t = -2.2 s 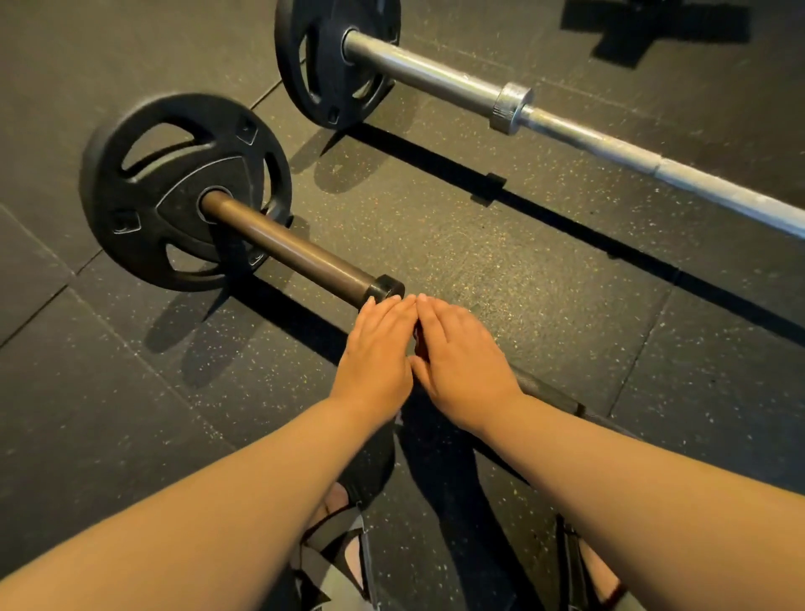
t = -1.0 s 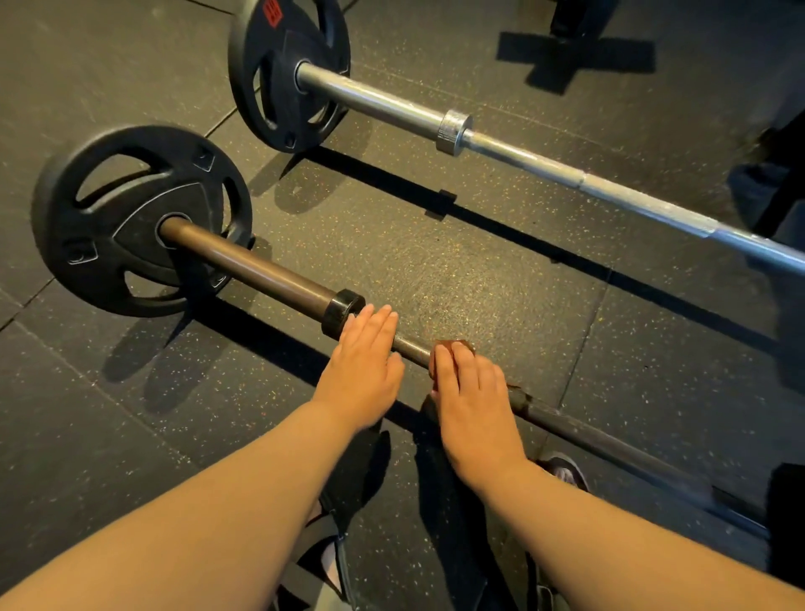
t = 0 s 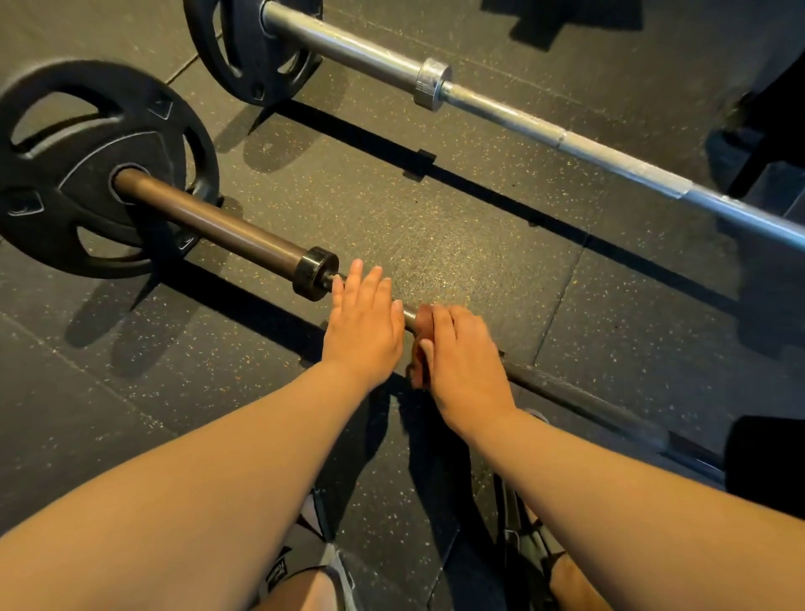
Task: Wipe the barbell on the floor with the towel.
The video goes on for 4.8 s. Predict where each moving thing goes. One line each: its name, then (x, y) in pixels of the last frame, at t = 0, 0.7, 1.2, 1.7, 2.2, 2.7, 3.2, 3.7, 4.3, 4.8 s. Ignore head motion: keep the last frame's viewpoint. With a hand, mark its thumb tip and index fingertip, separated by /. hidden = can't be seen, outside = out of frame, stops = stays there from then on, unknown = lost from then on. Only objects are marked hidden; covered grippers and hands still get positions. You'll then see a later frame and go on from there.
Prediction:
small reddish-brown towel: (424, 340) (455, 360) (457, 355) (471, 365) (502, 382) (523, 389) (547, 395) (537, 394) (560, 403) (568, 409)
left hand: (394, 303)/(383, 275) (420, 322)/(411, 289) (438, 332)/(430, 300) (446, 333)/(436, 303) (462, 348)/(455, 313) (495, 365)/(490, 324) (497, 366)/(491, 326) (514, 373)/(505, 333) (518, 376)/(507, 334) (534, 372)/(515, 334)
right hand: (424, 343)/(434, 319) (465, 340)/(475, 346) (460, 354)/(471, 337) (481, 353)/(491, 356) (519, 384)/(526, 360) (535, 389)/(548, 380) (557, 415)/(563, 397) (553, 403)/(555, 377) (580, 413)/(587, 389) (577, 420)/(605, 388)

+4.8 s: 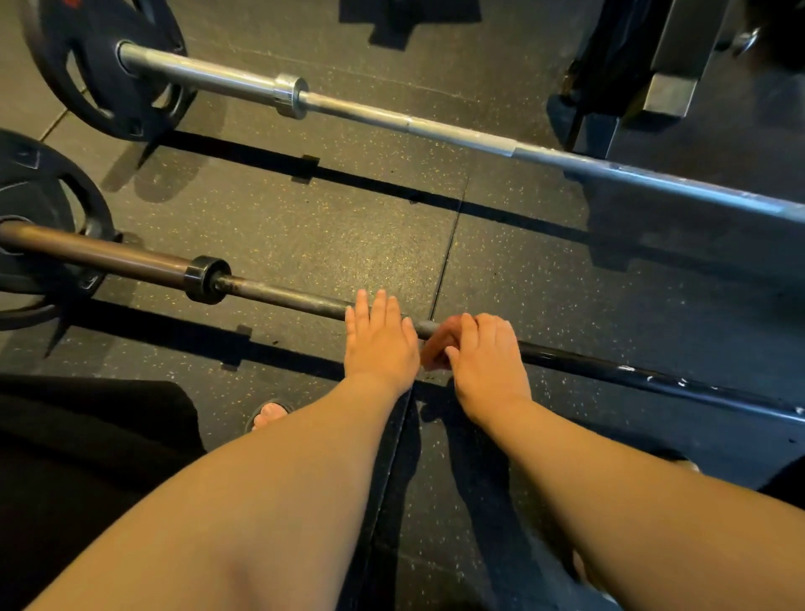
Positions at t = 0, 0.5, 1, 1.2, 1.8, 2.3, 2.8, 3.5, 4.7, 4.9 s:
small reddish-brown towel: (441, 343) (466, 345) (508, 349) (443, 337) (402, 331) (493, 350) (541, 356) (596, 355) (610, 356) (618, 373)
left hand: (405, 318)/(389, 292) (419, 323)/(406, 298) (425, 317)/(409, 310) (422, 321)/(412, 301) (378, 318)/(370, 293) (457, 329)/(447, 327) (507, 336)/(494, 338) (573, 355)/(557, 355) (585, 355)/(575, 350) (583, 356)/(573, 346)
right hand: (447, 349)/(468, 319) (482, 340)/(495, 330) (533, 337)/(525, 345) (458, 320)/(458, 329) (413, 324)/(414, 321) (513, 347)/(511, 340) (559, 341)/(556, 343) (604, 370)/(604, 338) (608, 373)/(619, 336) (637, 372)/(642, 339)

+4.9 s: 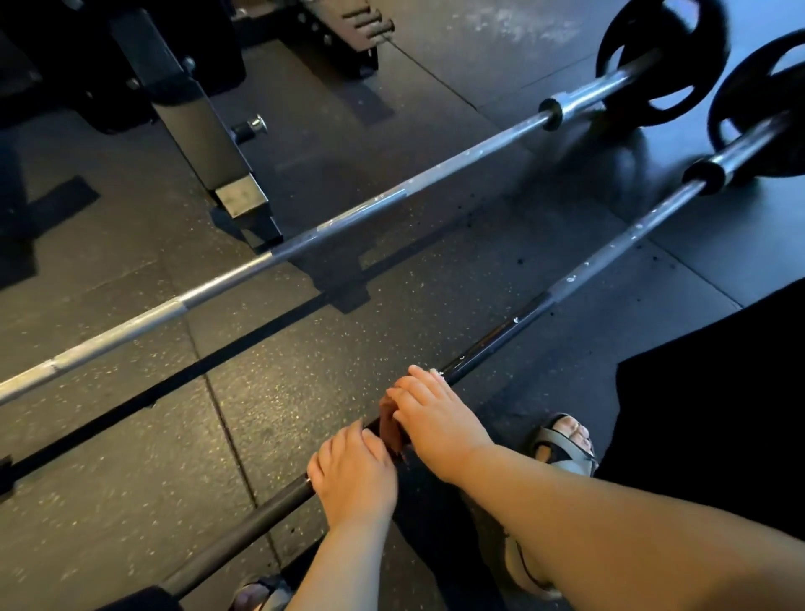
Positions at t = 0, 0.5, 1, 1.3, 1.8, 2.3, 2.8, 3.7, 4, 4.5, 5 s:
small reddish-brown towel: (392, 422) (400, 415) (378, 417) (380, 415) (389, 411) (403, 407) (395, 410) (423, 404) (392, 405) (396, 420) (400, 435)
left hand: (361, 432)/(358, 419) (364, 431)/(362, 418) (365, 426)/(361, 413) (364, 426)/(359, 408) (365, 424)/(357, 404) (377, 418)/(370, 397) (384, 420)/(371, 397) (392, 416)/(376, 390) (390, 428)/(364, 394) (388, 424)/(366, 394) (373, 437)/(342, 408)
right hand: (401, 409)/(387, 377) (408, 410)/(401, 374) (384, 432)/(368, 395) (389, 425)/(372, 391) (388, 415)/(382, 385) (407, 408)/(395, 376) (399, 410)/(386, 383) (421, 391)/(415, 358) (391, 420)/(382, 391) (400, 410)/(390, 393) (388, 402)/(390, 397)

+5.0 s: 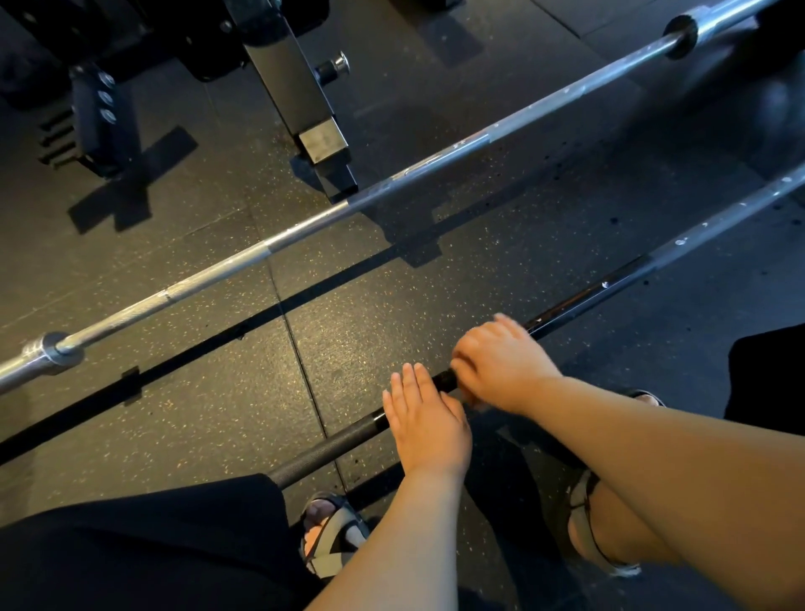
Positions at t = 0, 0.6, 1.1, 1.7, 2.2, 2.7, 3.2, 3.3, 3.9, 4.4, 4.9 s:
small reddish-brown towel: (465, 391) (551, 306) (548, 301) (549, 320) (550, 335) (553, 310) (561, 297) (563, 294) (574, 283) (578, 284) (586, 285)
left hand: (438, 389)/(409, 358) (462, 379)/(444, 360) (490, 364)/(478, 365) (517, 362)/(490, 324) (513, 363)/(488, 334) (508, 354)/(485, 329) (550, 322)/(538, 317) (552, 318)/(543, 330) (556, 343)/(538, 341) (550, 327)/(533, 305) (561, 328)/(545, 321)
right hand: (456, 356)/(457, 353) (504, 337)/(499, 322) (501, 336)/(494, 327) (521, 333)/(508, 309) (550, 336)/(538, 293) (515, 349)/(501, 316) (547, 327)/(529, 296) (565, 316)/(546, 285) (549, 315)/(533, 292) (568, 319)/(553, 292) (585, 287)/(577, 265)

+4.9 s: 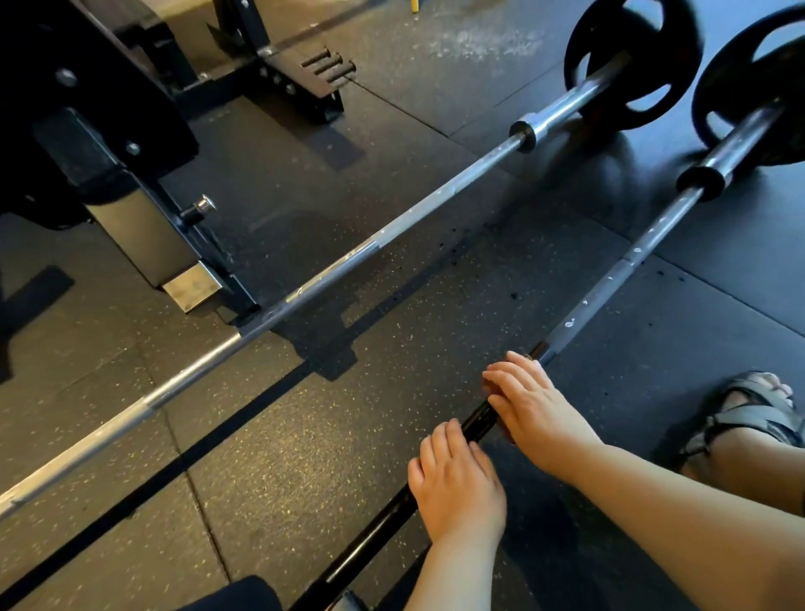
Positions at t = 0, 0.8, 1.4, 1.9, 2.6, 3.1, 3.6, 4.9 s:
small reddish-brown towel: (496, 388) (488, 385) (526, 345) (520, 352) (456, 411) hidden hidden (431, 450)
left hand: (481, 444)/(468, 429) (474, 432)/(451, 409) (481, 430)/(454, 397) (470, 472)/(429, 428) (452, 477)/(410, 433) (441, 486)/(401, 449) (425, 519)/(380, 470) (392, 547)/(340, 503)
right hand: (494, 392)/(482, 367) (493, 434)/(476, 401) (518, 379)/(512, 351) (515, 375)/(504, 357) (456, 461)/(436, 420) (443, 477)/(423, 448) (435, 493)/(410, 461) (414, 524)/(384, 477)

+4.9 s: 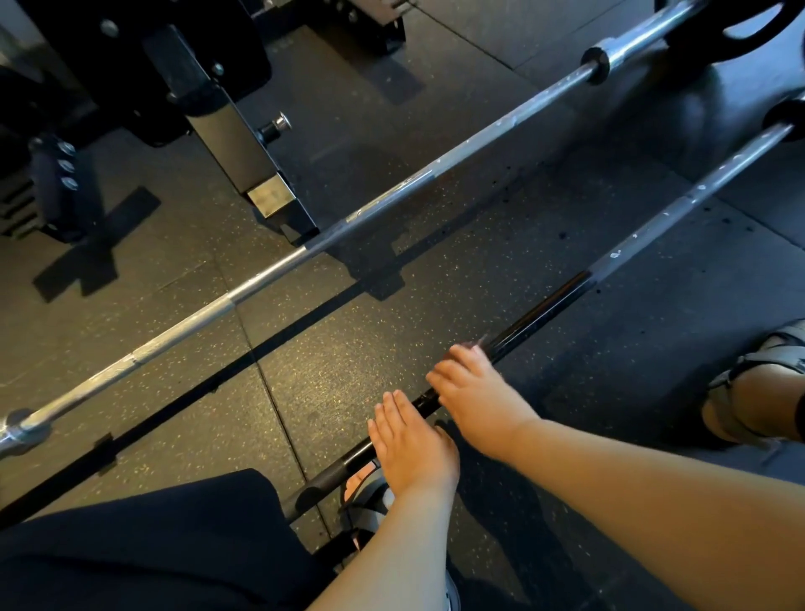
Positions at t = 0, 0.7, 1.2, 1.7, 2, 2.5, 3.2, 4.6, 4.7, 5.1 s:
small reddish-brown towel: (468, 353) (462, 393) (422, 420) (424, 410) (395, 432) (380, 438) (422, 409) (367, 453) (370, 450) (398, 436)
left hand: (428, 424)/(387, 385) (409, 434)/(368, 401) (385, 447)/(341, 424) (382, 449)/(341, 426) (384, 450)/(339, 427) (381, 455)/(335, 424) (381, 484)/(348, 435) (351, 495)/(303, 458) (352, 492)/(305, 458) (347, 468)/(329, 449)
right hand: (448, 408)/(425, 370) (471, 402)/(442, 372) (409, 401)/(411, 384) (418, 400)/(427, 380) (392, 434)/(385, 408) (389, 443)/(377, 419) (442, 408)/(428, 367) (380, 442)/(376, 408) (375, 438)/(385, 413) (400, 399)/(406, 392)

